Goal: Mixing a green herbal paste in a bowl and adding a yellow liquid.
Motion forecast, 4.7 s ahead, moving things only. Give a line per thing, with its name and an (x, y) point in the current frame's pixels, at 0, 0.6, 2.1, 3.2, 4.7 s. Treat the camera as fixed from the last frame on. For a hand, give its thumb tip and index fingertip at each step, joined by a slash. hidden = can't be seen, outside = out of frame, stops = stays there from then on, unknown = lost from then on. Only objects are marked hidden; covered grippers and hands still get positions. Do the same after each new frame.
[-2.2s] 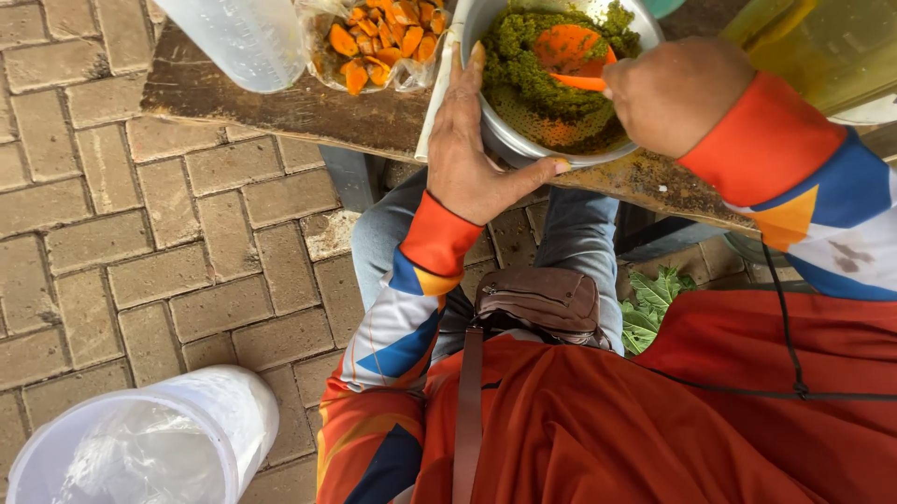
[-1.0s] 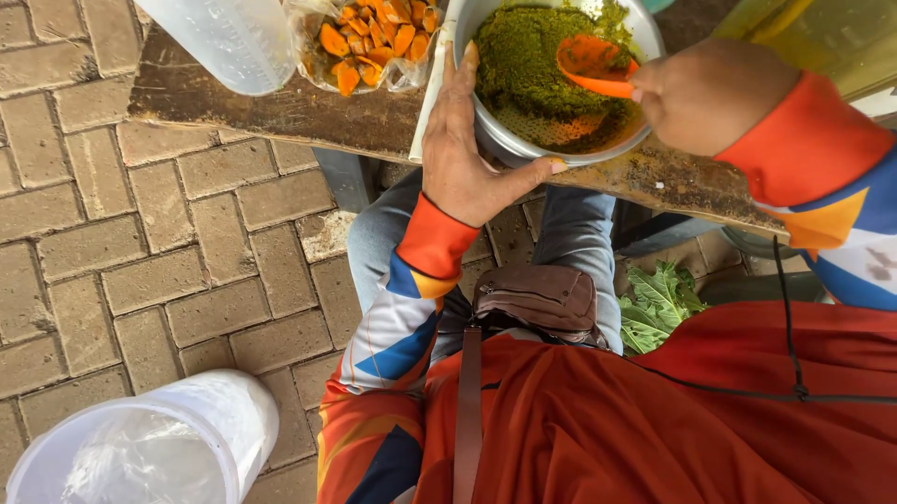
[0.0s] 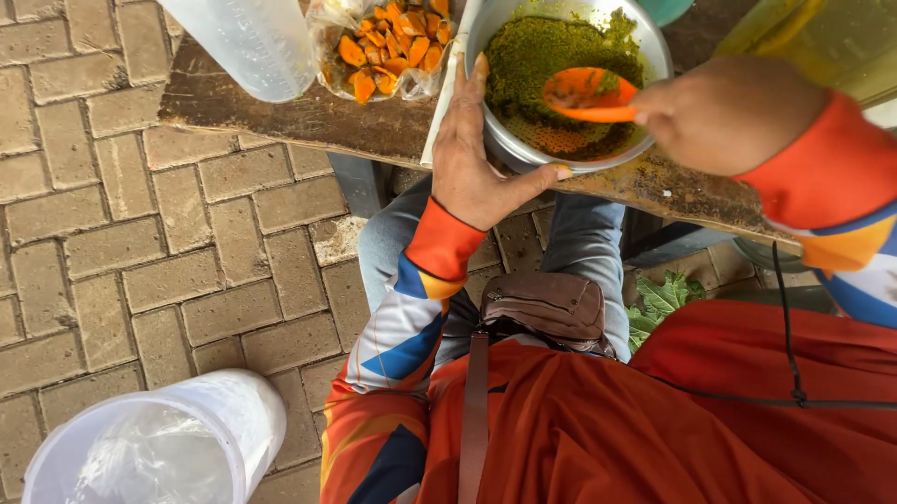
orange plastic spoon: (600, 101) (543, 100) (573, 70) (624, 52) (649, 39)
metal strainer bowl: (566, 78) (567, 78) (565, 74) (565, 78) (572, 45)
left hand: (560, 172)/(474, 60) (559, 173)/(475, 63) (559, 167)/(472, 58) (557, 170)/(469, 62) (484, 47)/(475, 38)
right hand: (654, 116)/(644, 114) (592, 120)/(584, 117) (620, 86)/(619, 84) (676, 89)/(659, 77) (663, 83)/(677, 38)

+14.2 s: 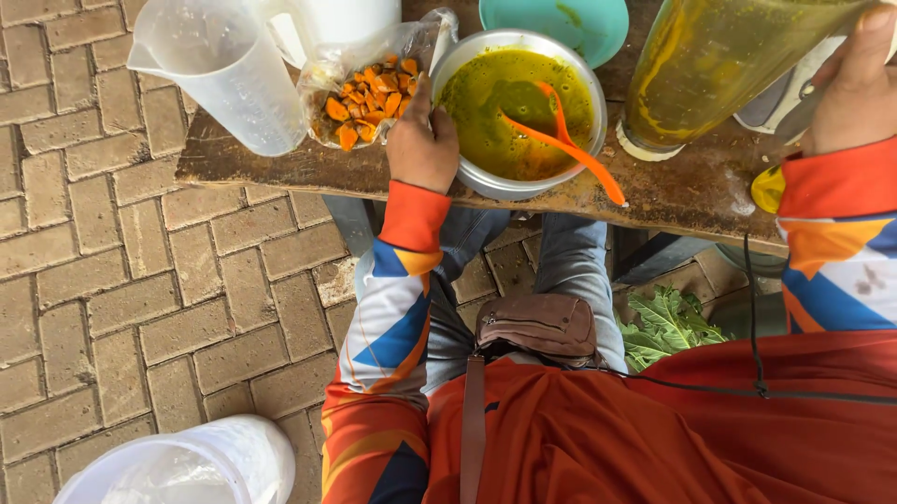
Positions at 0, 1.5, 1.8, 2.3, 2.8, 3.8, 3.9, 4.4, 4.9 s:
orange plastic spoon: (568, 146) (575, 114) (583, 93) (578, 119) (586, 108) (505, 86) (502, 102) (582, 127) (537, 133)
metal strainer bowl: (517, 109) (503, 120) (504, 120) (507, 118) (505, 116) (500, 115) (500, 116) (505, 119) (507, 117)
yellow-stained blender jar: (722, 59) (573, 50) stops
left hand: (438, 109)/(426, 76) (524, 213)/(416, 113) (524, 213)/(422, 115) (515, 206)/(433, 118) (518, 205)/(432, 116) (518, 200)/(429, 112) (519, 200)/(426, 112) (518, 205)/(430, 115) (517, 205)/(432, 118)
right hand: (875, 33)/(827, 84) (609, 122)/(614, 103) (618, 100)/(620, 83) (665, 137)/(636, 113) (626, 147)/(629, 110) (532, 92)/(524, 74) (529, 106)/(519, 89) (626, 140)/(621, 116) (568, 135)/(565, 121)

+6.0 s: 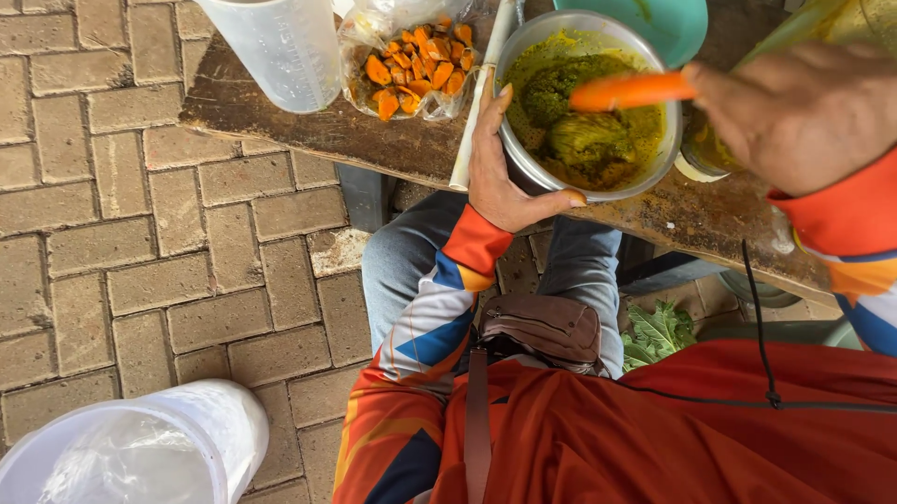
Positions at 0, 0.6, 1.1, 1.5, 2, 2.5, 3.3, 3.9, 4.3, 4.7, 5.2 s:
orange plastic spoon: (642, 91) (665, 109) (658, 161) (637, 111) (668, 100) (660, 86) (587, 124) (652, 75) (608, 110) (633, 57) (564, 98)
right hand: (701, 107)/(695, 86) (704, 129)/(714, 113) (723, 162)/(715, 144) (697, 112)/(713, 115) (715, 111)/(732, 119) (697, 118)/(700, 87) (634, 146)/(621, 120) (700, 99)/(688, 83) (644, 139)/(643, 137) (673, 79)/(657, 63) (604, 123)/(601, 102)

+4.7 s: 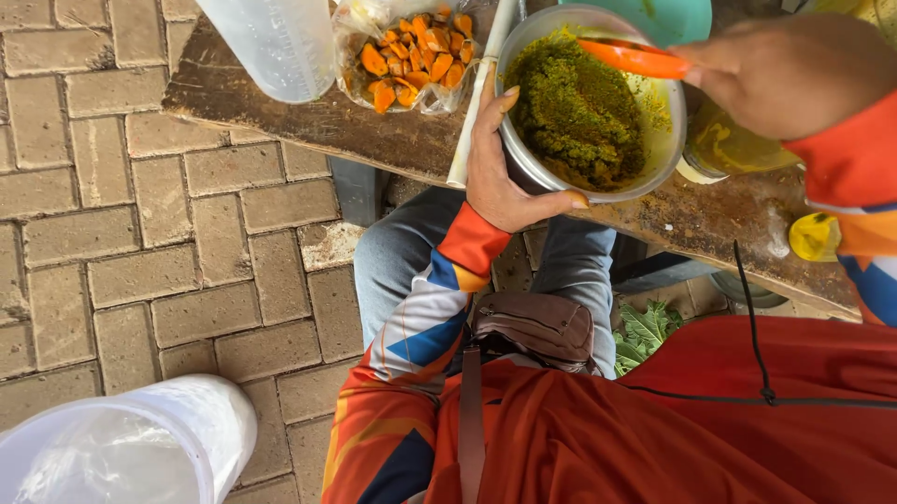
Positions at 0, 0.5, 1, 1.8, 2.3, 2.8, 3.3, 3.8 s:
orange plastic spoon: (645, 60) (572, 101) (623, 58) (566, 105) (599, 131) (581, 156) (550, 134) (595, 72)
left hand: (581, 206)/(504, 94) (581, 213)/(502, 98) (577, 209)/(500, 97) (573, 210)/(498, 100) (573, 203)/(499, 98) (575, 206)/(496, 97) (574, 210)/(482, 85) (578, 209)/(478, 84)
right hand: (686, 84)/(669, 67) (613, 128)/(610, 105) (669, 72)/(665, 64) (611, 121)/(603, 109) (649, 161)/(634, 127) (636, 182)/(613, 151) (598, 157)/(579, 134) (636, 89)/(620, 76)

